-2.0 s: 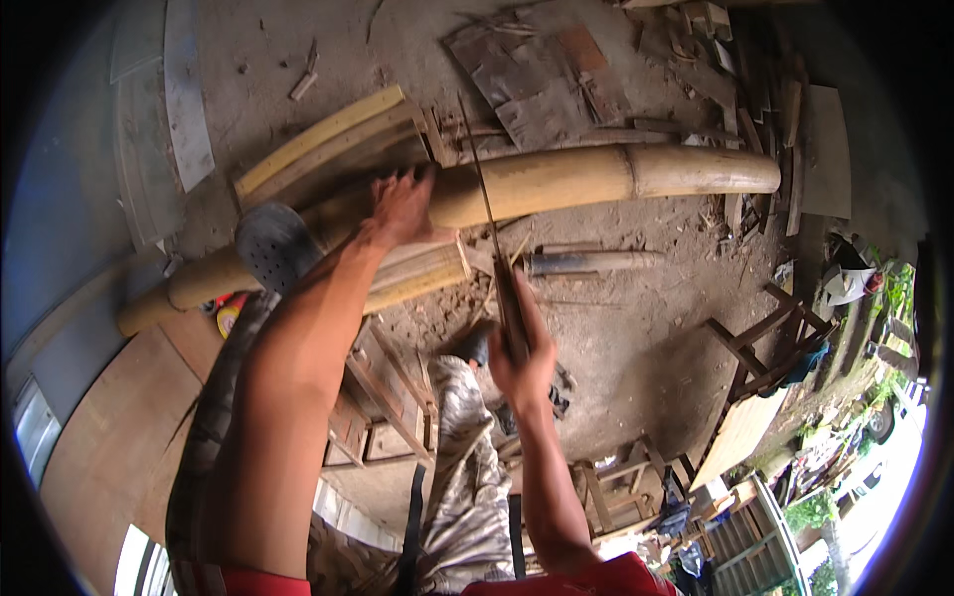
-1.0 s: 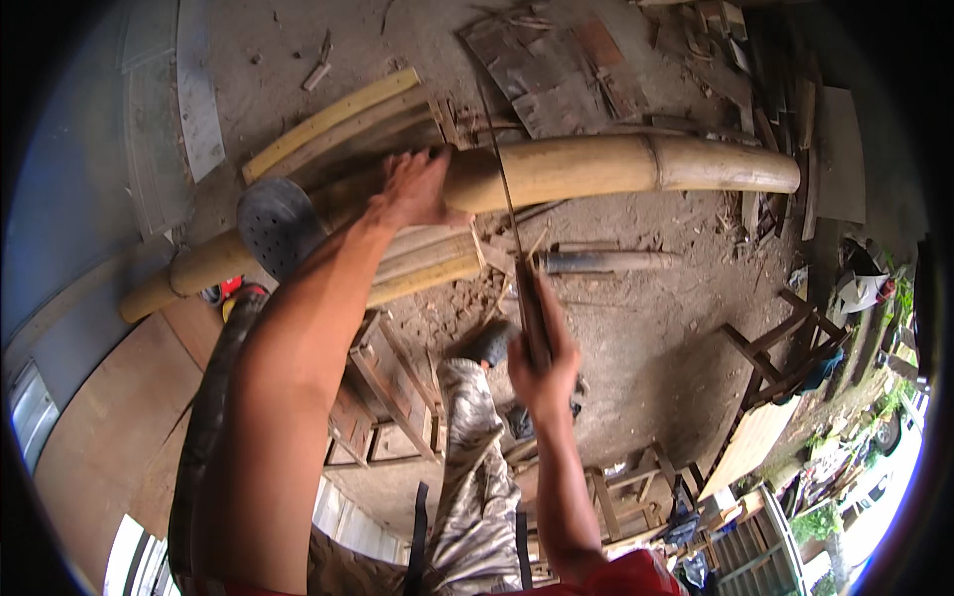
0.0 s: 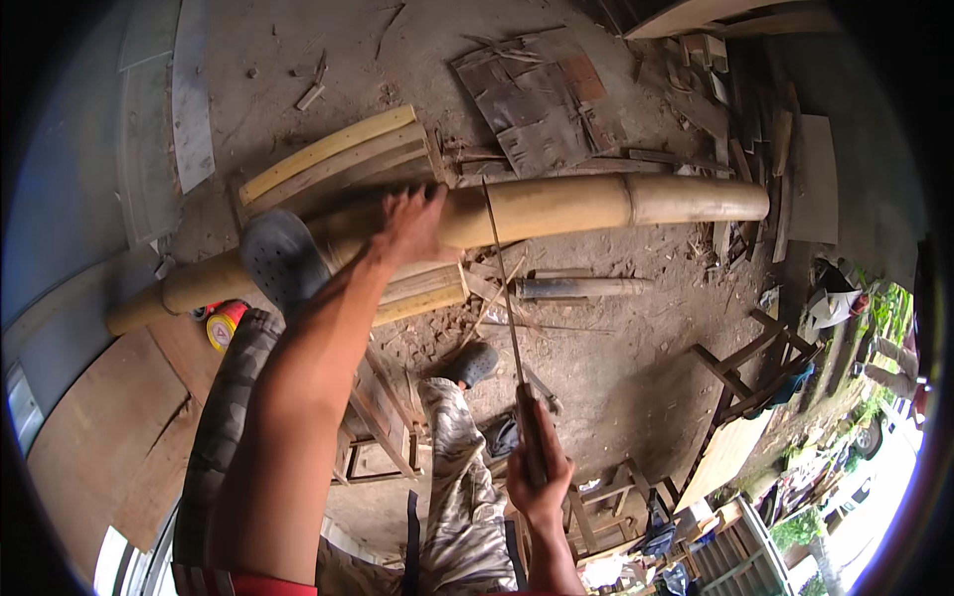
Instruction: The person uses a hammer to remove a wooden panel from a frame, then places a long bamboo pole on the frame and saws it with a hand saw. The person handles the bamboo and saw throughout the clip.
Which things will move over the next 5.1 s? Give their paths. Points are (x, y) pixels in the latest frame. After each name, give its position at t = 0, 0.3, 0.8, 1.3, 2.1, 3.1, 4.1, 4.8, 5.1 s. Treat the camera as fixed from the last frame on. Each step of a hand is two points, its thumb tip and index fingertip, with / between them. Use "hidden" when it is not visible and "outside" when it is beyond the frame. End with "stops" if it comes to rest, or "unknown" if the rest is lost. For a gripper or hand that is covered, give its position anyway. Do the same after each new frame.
hand saw with wooden handle: (514, 335) (497, 238) (493, 246) (501, 273) (500, 209) (500, 217) (498, 209) (504, 296) (501, 213)
right hand: (522, 437)/(538, 382) (510, 336)/(528, 285) (508, 344)/(521, 288) (510, 372)/(530, 320) (507, 314)/(528, 261) (508, 324)/(523, 273) (506, 295)/(517, 237) (512, 375)/(527, 318) (507, 299)/(522, 243)

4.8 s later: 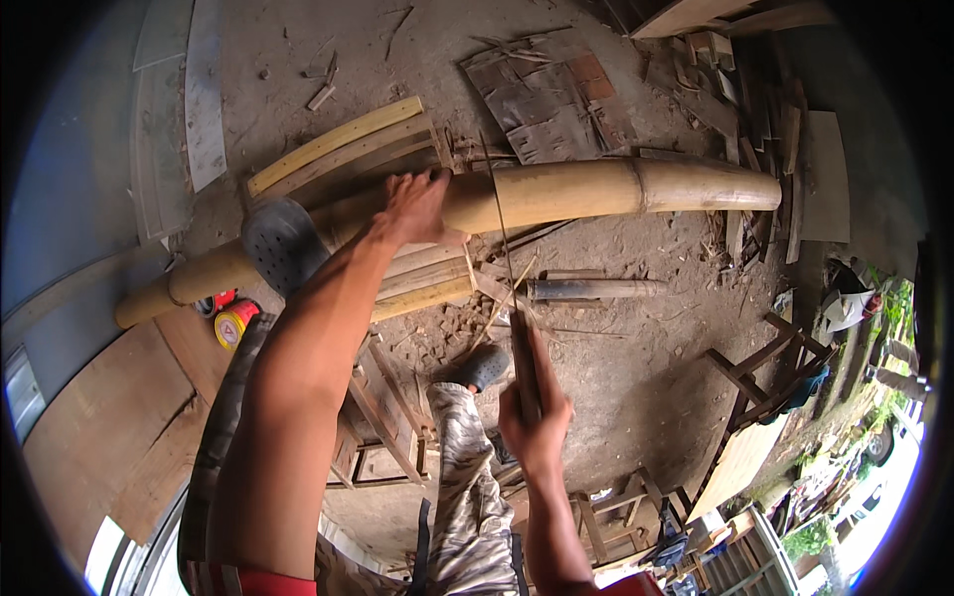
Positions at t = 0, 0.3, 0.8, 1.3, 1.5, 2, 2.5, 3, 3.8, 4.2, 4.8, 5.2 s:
hand saw with wooden handle: (511, 286) (510, 202) (513, 201) (511, 195) (513, 309) (510, 305) (516, 323) (513, 309) (567, 370) (576, 351) (545, 362) (554, 362)
long bamboo pole: (461, 204) (472, 207) (478, 202) (485, 199) (471, 197) (471, 198) (468, 199) (469, 207) (479, 205) (481, 205) (479, 206) (466, 212)
left hand: (457, 243)/(441, 167) (465, 248)/(450, 170) (468, 249)/(451, 176) (468, 241)/(453, 169) (449, 239)/(434, 167) (453, 242)/(434, 170) (459, 241)/(443, 165) (465, 250)/(447, 168) (467, 249)/(453, 172) (507, 304)/(525, 260) (482, 247)/(456, 176) (488, 247)/(458, 177)
right hand: (519, 371)/(536, 308) (515, 291)/(531, 233) (512, 295)/(533, 239) (511, 280)/(534, 229) (514, 401)/(537, 345) (512, 400)/(534, 346) (515, 421)/(534, 365) (515, 407)/(538, 357) (559, 488)/(583, 449) (558, 470)/(592, 431) (565, 485)/(586, 447) (571, 495)/(594, 451)

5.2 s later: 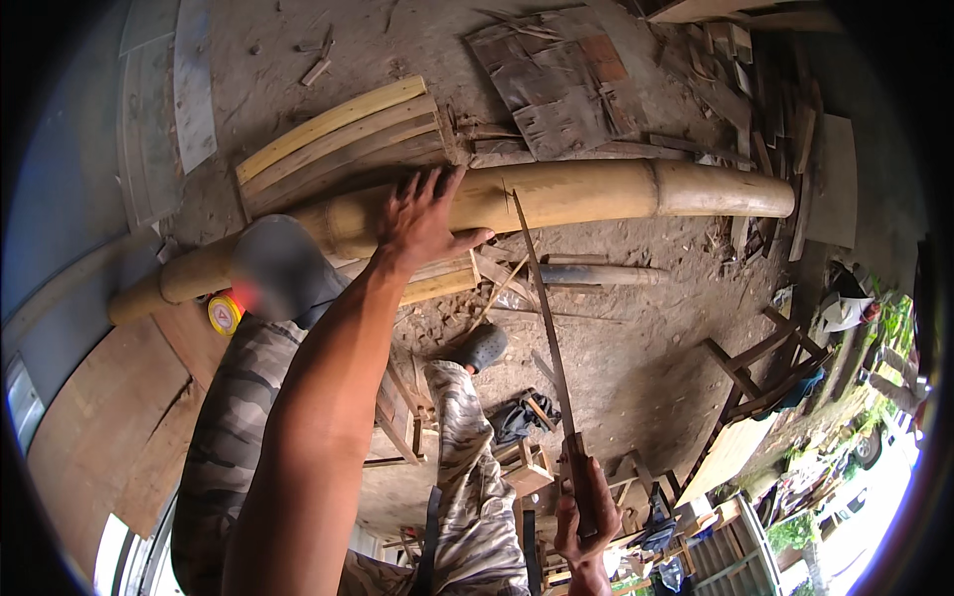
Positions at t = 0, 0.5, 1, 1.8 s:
hand saw with wooden handle: (556, 365) (551, 367) (525, 328) (523, 300)
left hand: (488, 239)/(457, 164) (491, 236)/(459, 162) (491, 237)/(459, 164) (467, 189)/(441, 162)
right hand: (569, 499)/(593, 455) (561, 498)/(586, 458) (526, 437)/(555, 382) (526, 404)/(548, 358)

